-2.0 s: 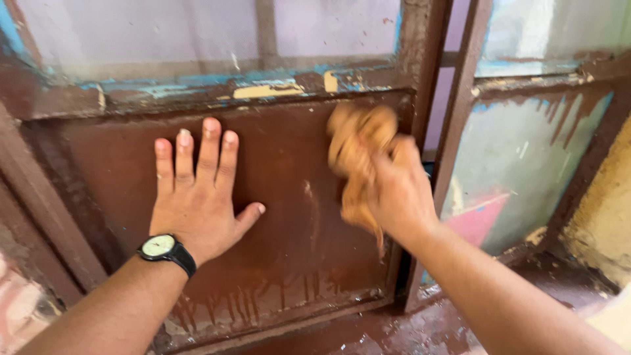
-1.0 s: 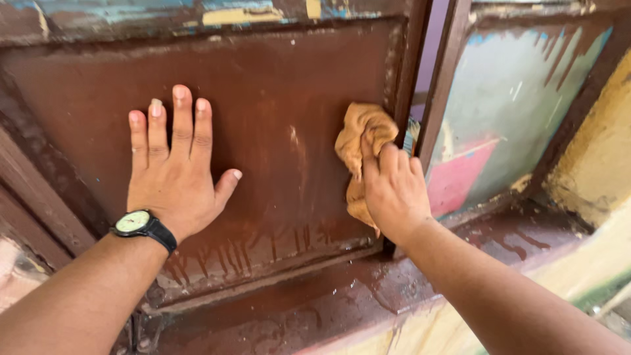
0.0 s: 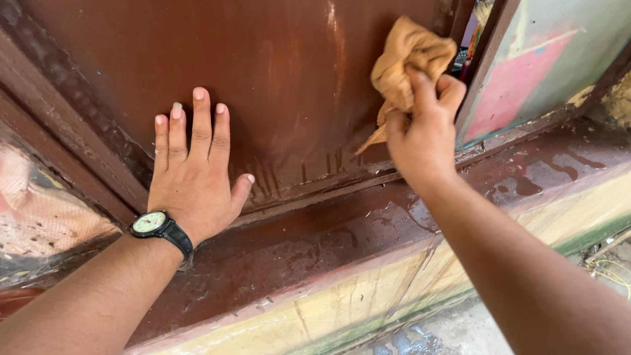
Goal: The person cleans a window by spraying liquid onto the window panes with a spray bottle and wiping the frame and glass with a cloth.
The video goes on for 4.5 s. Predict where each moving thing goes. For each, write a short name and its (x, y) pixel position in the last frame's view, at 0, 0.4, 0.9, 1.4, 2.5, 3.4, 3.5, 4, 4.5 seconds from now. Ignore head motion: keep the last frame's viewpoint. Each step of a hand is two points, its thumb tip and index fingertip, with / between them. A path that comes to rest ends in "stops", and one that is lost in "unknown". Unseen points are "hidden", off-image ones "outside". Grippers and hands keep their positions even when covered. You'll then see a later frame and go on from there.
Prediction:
orange-brown cloth: (406, 69) (392, 124) (391, 111) (387, 132) (380, 144) (331, 167) (325, 170) (267, 185) (262, 185)
left hand: (247, 178)/(218, 107) (250, 188)/(225, 118) (260, 198)/(242, 131) (270, 189)/(255, 123) (274, 194)/(262, 129) (228, 210)/(217, 148) (224, 214)/(211, 153) (199, 228)/(179, 168) (183, 228)/(164, 168)
right hand: (402, 113)/(413, 72) (396, 151)/(402, 121) (381, 141)/(401, 116) (384, 148)/(399, 125) (396, 167)/(390, 148) (343, 179)/(341, 162) (344, 178)/(339, 162) (284, 204)/(270, 182) (278, 200)/(266, 183)

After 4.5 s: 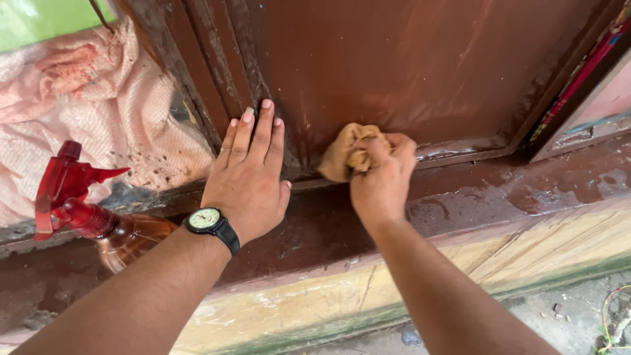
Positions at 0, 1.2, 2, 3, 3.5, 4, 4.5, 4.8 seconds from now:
orange-brown cloth: (352, 151) (285, 165) (281, 158) (265, 167) (296, 176) (332, 149) (379, 164) (417, 148)
left hand: (283, 183)/(274, 122) (235, 164)/(243, 105) (226, 156)/(235, 92) (208, 164)/(220, 99) (234, 169)/(247, 108) (268, 160)/(280, 101) (320, 150)/(341, 84) (349, 147)/(369, 89)
right hand: (365, 168)/(357, 149) (297, 177)/(288, 152) (282, 175)/(289, 144) (272, 183)/(260, 165) (303, 183)/(288, 170) (358, 168)/(339, 155) (403, 164)/(389, 149) (444, 157)/(430, 137)

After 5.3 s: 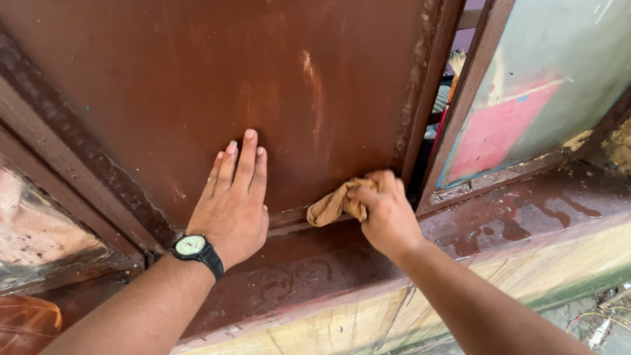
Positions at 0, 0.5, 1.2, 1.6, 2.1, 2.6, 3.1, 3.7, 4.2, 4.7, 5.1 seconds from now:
orange-brown cloth: (342, 200) (359, 139) outside outside outside outside outside outside outside outside outside
left hand: (259, 205)/(257, 151) (288, 182)/(289, 118) (247, 104)/(252, 4) (221, 90)/outside (189, 65)/outside (208, 57)/outside (244, 37)/outside outside (123, 12)/outside outside outside
right hand: (363, 204)/(349, 187) (376, 154)/(358, 130) (378, 21)/outside outside outside outside outside outside outside outside outside

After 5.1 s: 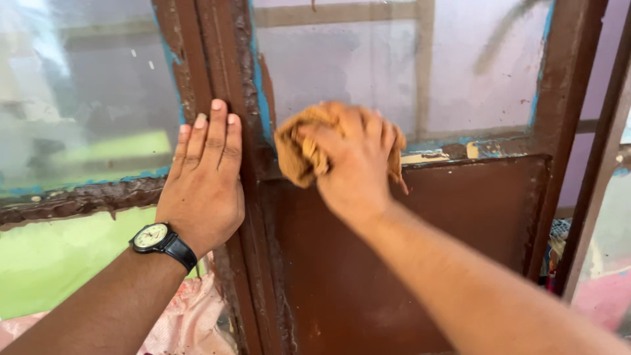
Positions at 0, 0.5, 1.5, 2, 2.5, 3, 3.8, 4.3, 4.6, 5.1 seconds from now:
orange-brown cloth: (311, 143) (274, 163) (305, 185) (398, 153) (461, 160) (515, 146) (575, 136) (526, 142) (496, 216) (515, 188)
left hand: (227, 173)/(230, 116) (227, 180)/(234, 123) (234, 186)/(221, 125) (307, 207)/(302, 145) (370, 219)/(370, 154) (408, 210)/(406, 147) (443, 225)/(439, 150) (441, 221)/(439, 148) (442, 225)/(438, 156) (425, 273)/(423, 208)
right hand: (318, 158)/(301, 141) (283, 178)/(254, 152) (304, 200)/(295, 191) (415, 170)/(405, 160) (493, 180)/(485, 164) (536, 164)/(530, 149) (577, 165)/(585, 130) (555, 192)/(538, 166) (531, 244)/(517, 232) (537, 242)/(513, 214)

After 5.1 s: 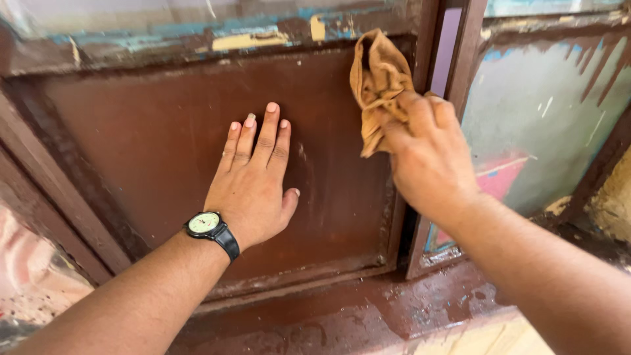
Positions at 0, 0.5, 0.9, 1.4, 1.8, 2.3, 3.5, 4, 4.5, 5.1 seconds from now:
orange-brown cloth: (381, 89) (370, 159) (378, 184) (393, 182) (388, 214) (393, 237) (369, 251) (326, 257) (276, 267) (186, 285)
left hand: (291, 193)/(284, 119) (290, 228)/(288, 161) (290, 246)/(284, 185) (294, 263)/(293, 205) (294, 273)/(294, 213) (300, 277)/(294, 221) (272, 298)/(265, 244) (202, 309)/(201, 248) (165, 317)/(171, 255) (114, 298)/(130, 245)
right hand: (401, 150)/(377, 120) (395, 199)/(381, 170) (393, 218)/(382, 186) (393, 221)/(397, 189) (383, 251)/(389, 218) (387, 268)/(389, 233) (354, 274)/(366, 247) (319, 283)/(328, 254) (256, 290)/(265, 258) (165, 302)/(178, 272)

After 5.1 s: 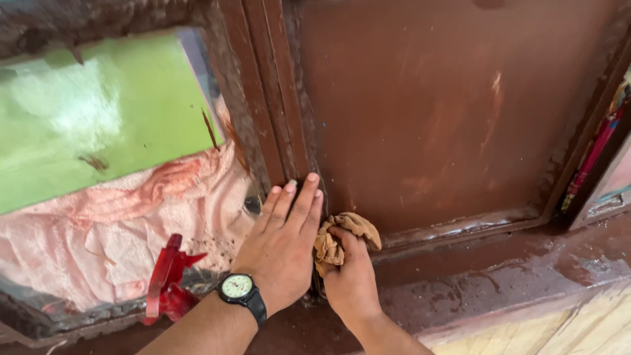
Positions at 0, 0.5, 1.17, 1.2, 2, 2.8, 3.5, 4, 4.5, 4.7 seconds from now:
orange-brown cloth: (342, 239) (324, 150) (313, 64) (311, 60) outside outside outside outside outside outside
left hand: (301, 243)/(312, 191) (259, 182)/(285, 118) (246, 115)/(258, 38) (246, 110)/(256, 28) (252, 64)/outside (317, 58)/outside (358, 44)/outside (376, 56)/outside (427, 65)/outside (440, 65)/outside
right hand: (324, 255)/(332, 226) (314, 178)/(313, 128) (295, 78)/(300, 15) (296, 76)/(300, 14) (288, 2)/outside (392, 8)/outside (469, 21)/outside outside (576, 6)/outside outside

